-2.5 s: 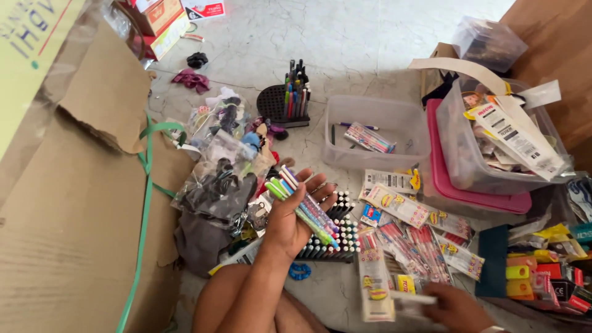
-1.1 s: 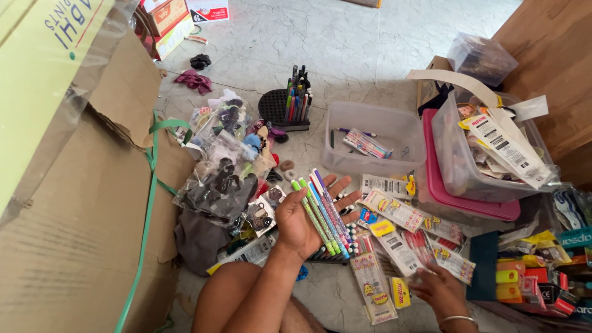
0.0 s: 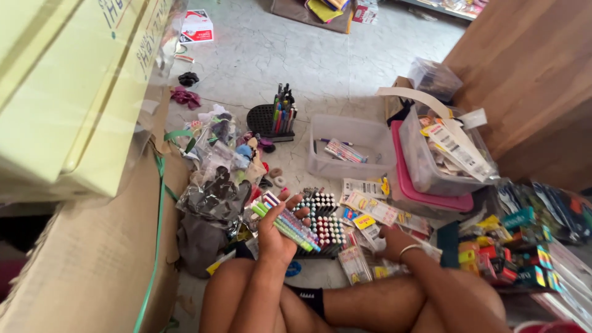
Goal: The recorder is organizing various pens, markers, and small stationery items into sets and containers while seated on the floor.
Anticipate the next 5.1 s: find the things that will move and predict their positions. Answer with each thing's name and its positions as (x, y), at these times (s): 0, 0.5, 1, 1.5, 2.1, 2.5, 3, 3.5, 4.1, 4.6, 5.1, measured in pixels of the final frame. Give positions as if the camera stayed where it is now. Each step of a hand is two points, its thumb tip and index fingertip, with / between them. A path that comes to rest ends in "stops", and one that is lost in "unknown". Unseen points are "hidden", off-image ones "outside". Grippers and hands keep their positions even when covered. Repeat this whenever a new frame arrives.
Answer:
bunch of colourful pens: (287, 223) (292, 216) (296, 217) (311, 193) (310, 192) (311, 195) (326, 192) (312, 187) stops
green patterned pen: hidden hidden hidden hidden hidden (312, 198) (331, 200) (354, 218) (341, 230) (345, 237) hidden
green patterned pen: hidden hidden hidden hidden hidden (306, 192) (319, 193) (305, 189) stops
purple patterned pen: (292, 216) (298, 210) (303, 211) (318, 188) hidden hidden hidden (318, 189) stops
left hand: (280, 204)/(286, 194) (286, 197)/(293, 187) (291, 197)/(300, 187) (303, 171)/(310, 170) (299, 167)/(304, 176) (307, 168)/(308, 182) (350, 197)/(336, 197) (323, 173)/(320, 178) stops
right hand: (378, 253)/(382, 240) (393, 250)/(388, 242) (392, 245)/(394, 241) (334, 204)/(328, 198) (318, 222)/(323, 207) (335, 210)/(335, 206) (342, 214)/(344, 206) (351, 216)/(353, 213) (349, 237)/(346, 228) (356, 242)/(352, 235) (347, 229)/(343, 224)

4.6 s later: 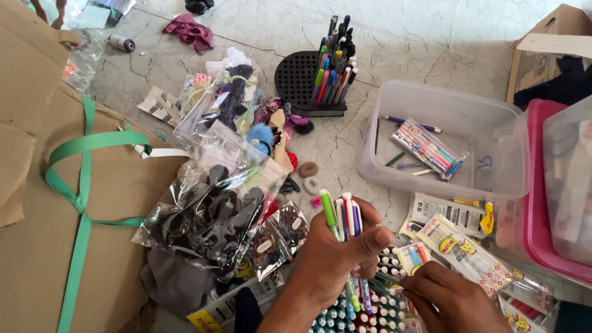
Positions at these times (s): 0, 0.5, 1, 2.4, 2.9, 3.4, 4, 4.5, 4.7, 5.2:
bunch of colourful pens: (350, 250) (349, 246) (346, 249) (343, 251) (346, 248) (350, 246) (381, 280) (340, 243) stops
green patterned pen: (340, 250) (340, 245) (337, 246) (495, 249) (419, 234) (400, 263) stops
purple patterned pen: (362, 256) (360, 252) (359, 254) (356, 264) (357, 254) (364, 251) (393, 273) (444, 260) (434, 259) (424, 272)
left hand: (381, 232)/(373, 221) (379, 227)/(372, 216) (374, 225)/(369, 223) (340, 194)/(341, 224) (330, 192)/(347, 210) (334, 197)/(355, 207) (375, 228)/(409, 209) (322, 193)/(351, 198) (323, 193)/(355, 200) (324, 192)/(357, 202)
right hand: (408, 300)/(404, 286) (399, 288)/(394, 279) (398, 282)/(392, 272) (459, 271)/(456, 251) (420, 274)/(423, 249) (418, 253)/(426, 248) (394, 288)/(393, 270) (436, 271)/(476, 210) (426, 276)/(467, 212) (440, 271)/(444, 237)

